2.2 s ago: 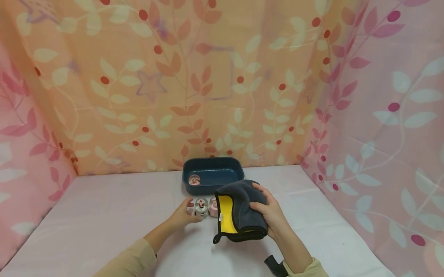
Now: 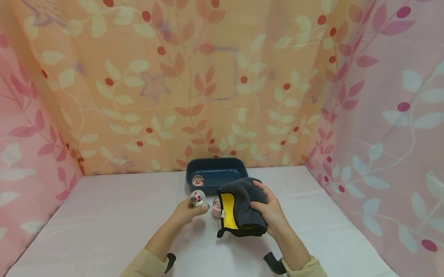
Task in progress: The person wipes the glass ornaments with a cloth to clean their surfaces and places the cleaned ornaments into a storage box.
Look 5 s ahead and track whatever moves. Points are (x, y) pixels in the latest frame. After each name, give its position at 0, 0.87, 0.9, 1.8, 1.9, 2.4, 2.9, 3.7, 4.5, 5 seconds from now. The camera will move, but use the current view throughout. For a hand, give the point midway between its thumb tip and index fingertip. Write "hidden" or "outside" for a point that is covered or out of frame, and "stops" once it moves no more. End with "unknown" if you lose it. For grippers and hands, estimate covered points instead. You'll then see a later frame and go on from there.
dark gray and yellow cloth: (242, 208) (233, 210) (233, 211) (231, 201) (231, 201) (225, 202) (215, 204) (225, 216) (216, 196) (221, 204)
Santa snow globe with white base: (198, 200) (217, 204) (217, 204) (208, 210) (208, 211) (211, 210) (208, 216) (208, 207) (210, 213) (211, 209)
left hand: (203, 206) (223, 207) (223, 207) (212, 219) (214, 221) (217, 219) (215, 217) (214, 214) (211, 209) (214, 214)
right hand: (251, 193) (232, 196) (232, 196) (239, 190) (239, 189) (222, 199) (215, 208) (230, 196) (220, 203) (224, 193)

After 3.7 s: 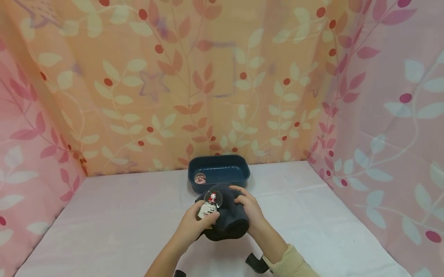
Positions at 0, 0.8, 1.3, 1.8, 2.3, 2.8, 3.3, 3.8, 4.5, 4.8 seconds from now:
dark gray and yellow cloth: (228, 213) (218, 193) (223, 201) (227, 207) (230, 193) (218, 191) (222, 200) (224, 214) (222, 189) (214, 190)
left hand: (216, 211) (213, 206) (216, 212) (214, 207) (207, 199) (208, 203) (209, 209) (209, 206) (204, 199) (205, 202)
right hand: (231, 193) (221, 200) (225, 191) (232, 191) (238, 189) (222, 200) (222, 194) (225, 196) (226, 198) (215, 206)

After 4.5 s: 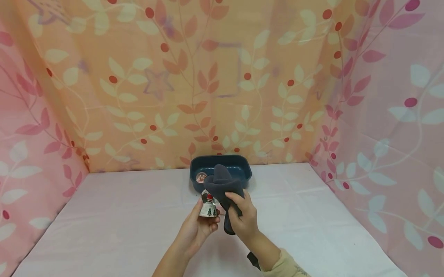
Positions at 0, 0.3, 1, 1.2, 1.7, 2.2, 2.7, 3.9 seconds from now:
dark gray and yellow cloth: (224, 189) (216, 190) (224, 202) (225, 210) (232, 196) (220, 193) (222, 199) (232, 203)
Santa snow globe with white base: (209, 204) (208, 210) (213, 211) (214, 215) (211, 206) (214, 213) (214, 210) (206, 207)
left hand: (206, 199) (207, 202) (213, 204) (217, 212) (212, 203) (212, 203) (213, 206) (204, 205)
right hand: (229, 199) (218, 207) (227, 195) (222, 199) (238, 191) (224, 201) (223, 195) (235, 189)

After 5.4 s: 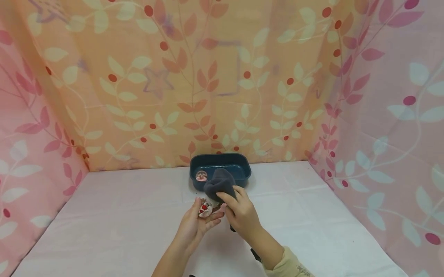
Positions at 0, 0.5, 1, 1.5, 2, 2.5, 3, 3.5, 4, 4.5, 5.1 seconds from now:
dark gray and yellow cloth: (221, 188) (217, 191) (229, 198) (213, 190) (219, 195) (229, 191) (212, 193) (225, 196) (216, 192) (222, 195) (229, 195)
left hand: (206, 198) (206, 203) (200, 201) (198, 203) (199, 204) (207, 202) (203, 202) (199, 204) (205, 204) (204, 206) (201, 200)
right hand: (221, 197) (217, 202) (232, 191) (208, 211) (224, 199) (232, 198) (214, 205) (231, 194) (218, 207) (225, 199) (238, 190)

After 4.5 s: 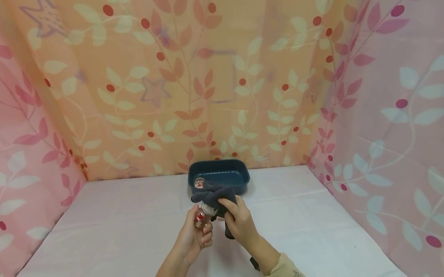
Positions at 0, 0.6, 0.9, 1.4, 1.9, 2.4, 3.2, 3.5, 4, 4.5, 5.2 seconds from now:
dark gray and yellow cloth: (219, 200) (226, 200) (225, 201) (223, 214) (222, 210) (226, 211) (229, 205) (225, 212) (228, 208) (223, 215) (224, 214)
Santa snow globe with white base: (204, 215) (203, 211) (206, 210) (202, 209) (204, 205) (201, 202) (204, 202) (207, 202) (208, 201) (202, 204) (210, 200)
left hand: (202, 211) (199, 206) (205, 205) (202, 204) (205, 202) (202, 201) (205, 201) (208, 202) (209, 201) (201, 198) (208, 194)
right hand: (223, 204) (235, 195) (226, 195) (222, 199) (222, 197) (228, 191) (231, 189) (224, 194) (230, 189) (224, 196) (230, 194)

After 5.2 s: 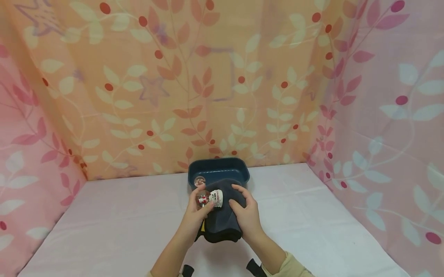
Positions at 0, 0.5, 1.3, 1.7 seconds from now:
dark gray and yellow cloth: (223, 212) (242, 202) (256, 208) (257, 208)
Santa snow globe with white base: (210, 199) (204, 179) (212, 175) (219, 178)
left hand: (207, 193) (204, 177) (213, 174) (219, 177)
right hand: (229, 193) (251, 185) (263, 190) (264, 190)

